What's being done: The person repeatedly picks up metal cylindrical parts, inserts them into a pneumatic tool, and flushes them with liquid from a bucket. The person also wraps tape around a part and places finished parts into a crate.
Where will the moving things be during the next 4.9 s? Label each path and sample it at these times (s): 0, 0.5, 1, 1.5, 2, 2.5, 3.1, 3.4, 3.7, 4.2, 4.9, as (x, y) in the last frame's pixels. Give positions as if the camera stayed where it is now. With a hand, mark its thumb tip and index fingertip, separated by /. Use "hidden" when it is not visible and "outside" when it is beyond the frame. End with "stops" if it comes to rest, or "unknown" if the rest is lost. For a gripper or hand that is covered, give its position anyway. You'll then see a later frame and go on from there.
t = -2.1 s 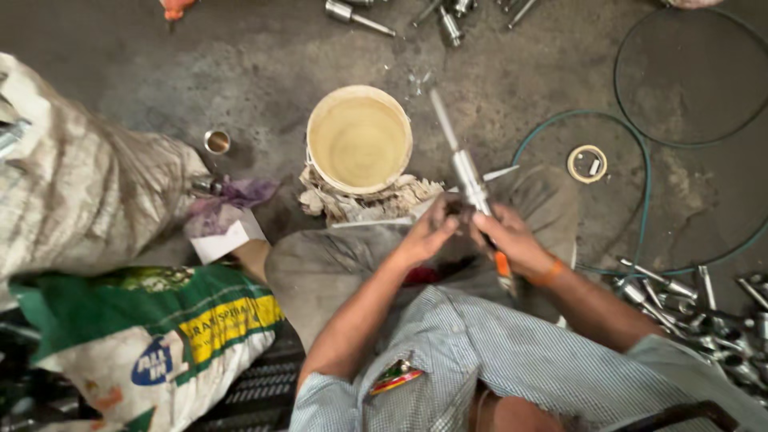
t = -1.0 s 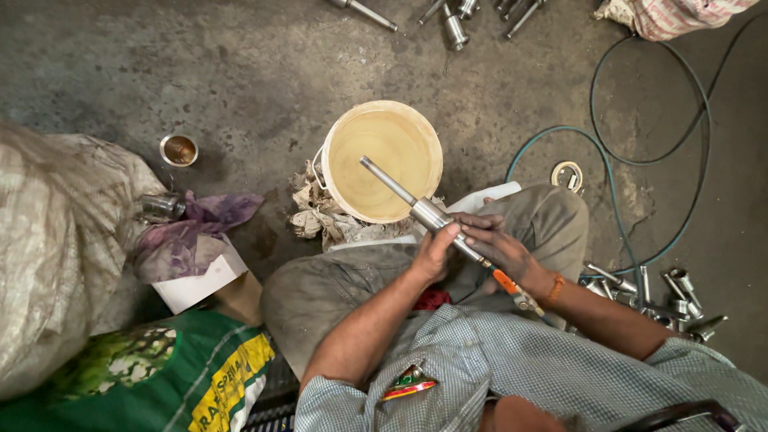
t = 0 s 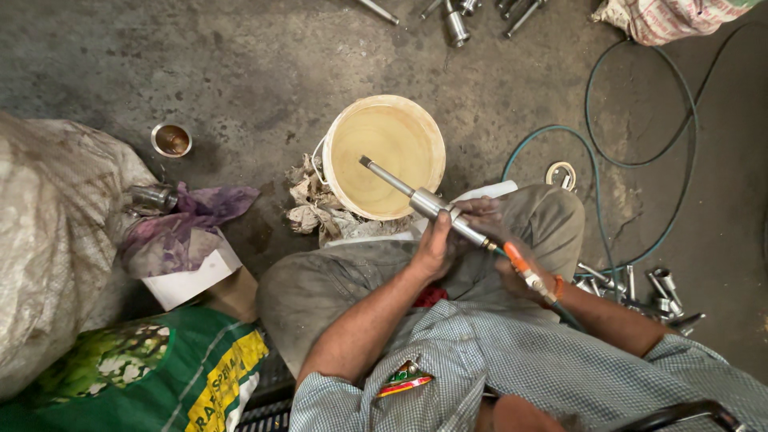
metal pneumatic fitting with orange valve and hose: (474, 235) (483, 203) (474, 189) (451, 177) (438, 174) (448, 186) (418, 235) (448, 270) (467, 294) (427, 227) (430, 256)
steel cylindrical part with long stem: (407, 191) (411, 175) (401, 167) (383, 168) (382, 169) (387, 168) (364, 181) (404, 207) (462, 291) (386, 182) (404, 208)
left hand: (441, 213)/(485, 203) (444, 201)/(474, 190) (436, 191)/(467, 188) (415, 183)/(459, 172) (412, 181)/(457, 172) (410, 189)/(466, 188) (380, 202)/(411, 204) (435, 260)/(454, 236) (498, 315)/(499, 260) (423, 234)/(395, 205) (420, 194)/(393, 158)
right hand: (496, 262)/(475, 226) (534, 204)/(475, 199) (531, 186)/(466, 193) (502, 165)/(449, 181) (488, 159)/(447, 172) (497, 186)/(461, 204) (481, 274)/(501, 258) (473, 292)/(449, 269) (447, 291)/(411, 283) (413, 250)/(403, 228) (420, 268)/(418, 229)

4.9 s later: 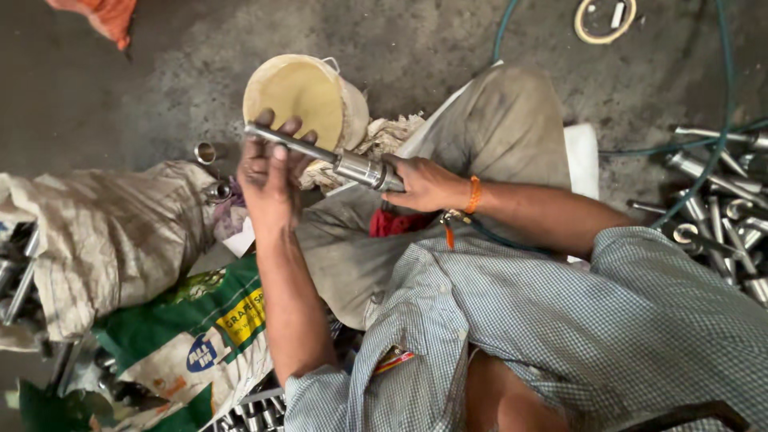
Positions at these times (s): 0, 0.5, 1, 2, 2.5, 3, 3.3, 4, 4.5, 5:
metal pneumatic fitting with orange valve and hose: (398, 182) (401, 180) (389, 173) (396, 185) (392, 193) (377, 203) (368, 213) (391, 238) (395, 237) (375, 224)
steel cylindrical part with long stem: (322, 155) (339, 56) outside hidden hidden hidden hidden hidden hidden hidden
roll of cream masking tape: (605, 16) (605, 16) (605, 16) (605, 16) (538, 86) (483, 146) (447, 184) (469, 222) (454, 221) (460, 232)
left hand: (280, 149)/(269, 123) (321, 54)/(310, 56) outside (379, 183)/(386, 161) (401, 189)/(387, 168) (397, 195)/(373, 181) (399, 208)/(374, 195) (416, 231)/(396, 219) (413, 233)/(399, 219) (398, 224)/(386, 212)
right hand: (387, 197)/(382, 161) (389, 201)/(386, 171) (393, 190)/(389, 161) (545, 87)/(542, 71) unknown

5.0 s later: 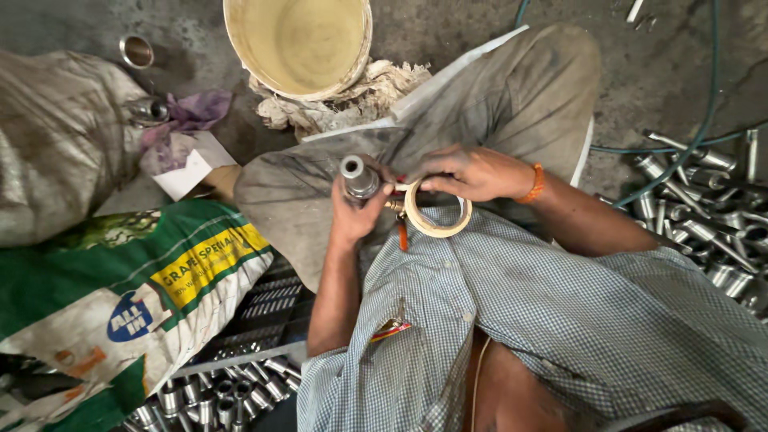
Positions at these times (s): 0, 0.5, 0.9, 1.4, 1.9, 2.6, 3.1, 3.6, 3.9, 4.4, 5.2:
metal pneumatic fitting with orange valve and hose: (361, 182) (357, 181) (364, 181) (371, 182) (406, 168) (434, 166) (429, 169) (436, 173) (438, 173) (442, 173) (447, 175)
roll of cream masking tape: (438, 206) (417, 184) (418, 185) (422, 186) (451, 185) (486, 189) (469, 181) (446, 138) (448, 120) (464, 98) (463, 101)
left hand: (389, 186)/(376, 171) (358, 198)/(361, 153) (357, 198)/(369, 151) (363, 198)/(372, 158) (416, 183)/(405, 154) (445, 177)/(435, 147) (440, 178)/(436, 146) (458, 186)/(451, 156) (460, 184)/(449, 148) (462, 193)/(452, 155) (471, 190)/(456, 147)
right hand: (425, 190)/(410, 182) (404, 166)/(397, 151) (403, 170)/(400, 149) (407, 171)/(403, 148) (435, 170)/(427, 155) (479, 184)/(474, 166) (476, 194)/(467, 182) (452, 176)/(450, 158) (450, 164)/(447, 145) (460, 152)/(462, 128) (449, 157)/(454, 134)

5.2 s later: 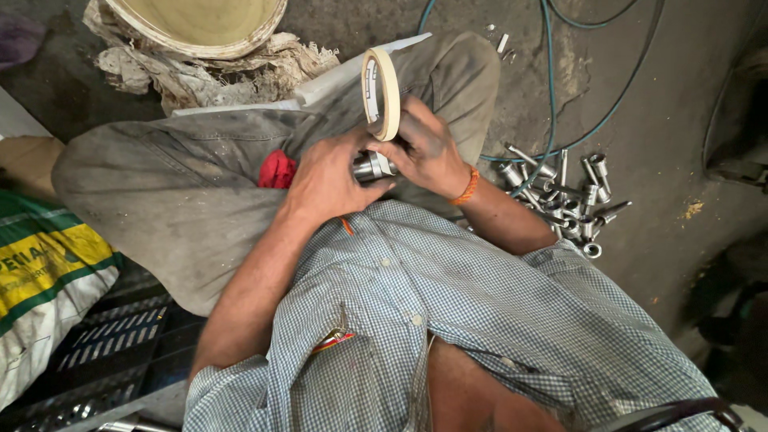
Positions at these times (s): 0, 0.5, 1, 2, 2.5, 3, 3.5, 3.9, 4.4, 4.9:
metal pneumatic fitting with orange valve and hose: (365, 169) (360, 165) (361, 165) (374, 173) (377, 185) (341, 157) (313, 142) (336, 146) (352, 147) (354, 151)
roll of cream masking tape: (380, 94) (390, 107) (389, 106) (411, 96) (401, 114) (387, 142) (380, 175) (386, 187) (396, 194) (390, 189)
left hand: (389, 186)/(375, 141) (389, 188)/(378, 137) (391, 186)/(379, 133) (386, 188)/(366, 150) (388, 197)/(384, 163) (351, 168)/(343, 143) (319, 143)/(318, 127) (356, 150)/(339, 128) (369, 161)/(355, 127) (368, 164)/(360, 129)
right hand: (369, 150)/(376, 126) (379, 159)/(385, 136) (378, 158)/(384, 138) (385, 141)/(397, 122) (382, 150)/(406, 139) (379, 141)/(375, 127) (362, 164)/(359, 146) (374, 171)/(367, 155) (394, 177)/(393, 160) (395, 192)/(389, 176)

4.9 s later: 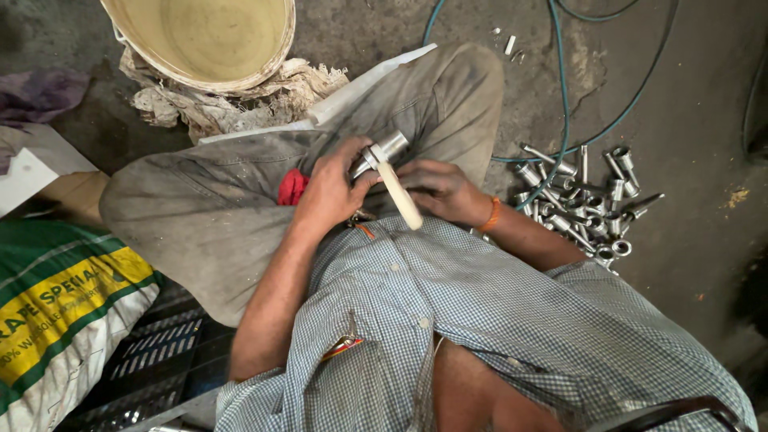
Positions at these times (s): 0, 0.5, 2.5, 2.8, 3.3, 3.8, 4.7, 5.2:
metal pneumatic fitting with orange valve and hose: (364, 163) (378, 174) (364, 156) (357, 125) (337, 123) (362, 137) (381, 94) (389, 82)
roll of cream masking tape: (401, 197) (389, 143) (506, 31) stops
left hand: (378, 175)/(368, 142) (396, 189)/(389, 152) (385, 164)/(353, 127) (382, 132)/(353, 96) (338, 123)/(311, 102) (342, 142)/(325, 138) outside outside
right hand: (406, 200)/(399, 184) (409, 176)/(409, 161) (496, 57)/(506, 17) (423, 102)/(438, 71) (342, 145)/(342, 118) (367, 158)/(381, 166) (382, 87)/(382, 105) (389, 76)/(393, 97)

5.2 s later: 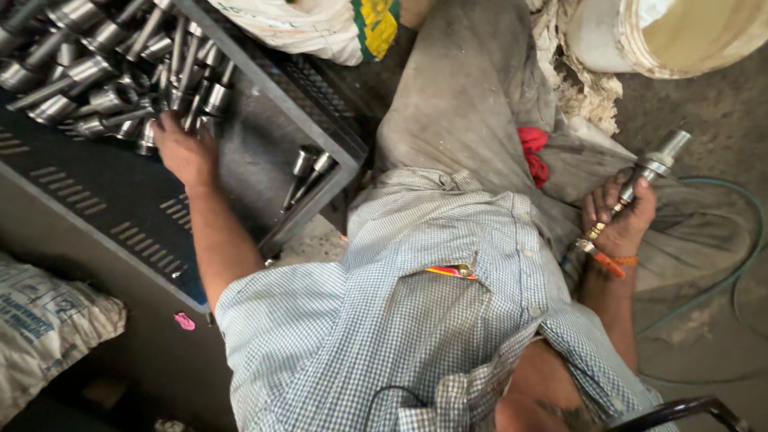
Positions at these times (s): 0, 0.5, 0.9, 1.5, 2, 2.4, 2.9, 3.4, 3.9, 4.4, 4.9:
metal pneumatic fitting with orange valve and hose: (636, 182) (603, 185) (627, 140) (578, 154) (550, 159) (542, 165) (578, 155) (586, 157) (665, 177) (670, 177) (678, 185)
steel cylindrical part with long stem: hidden hidden hidden (538, 7) (534, 67) (568, 84) (626, 52) (681, 54) (767, 116) (762, 152) (760, 149)
left hand: (202, 112)/(159, 94) (117, 81)/(76, 76) outside outside outside (600, 6)/outside (693, 30)/(704, 25) (756, 22)/(767, 47) (685, 174)/(708, 132) (599, 247)/(614, 232) (633, 206)/(625, 194)
right hand: (644, 181)/(622, 192) (609, 174)/(586, 198) (623, 136)/(604, 134) (565, 162)/(572, 135) (537, 171)/(558, 157) (540, 179)/(522, 165) (579, 164)/(544, 155) (579, 158)/(554, 156) (654, 180)/(632, 174) (664, 168)/(641, 179) (664, 173)/(637, 188)

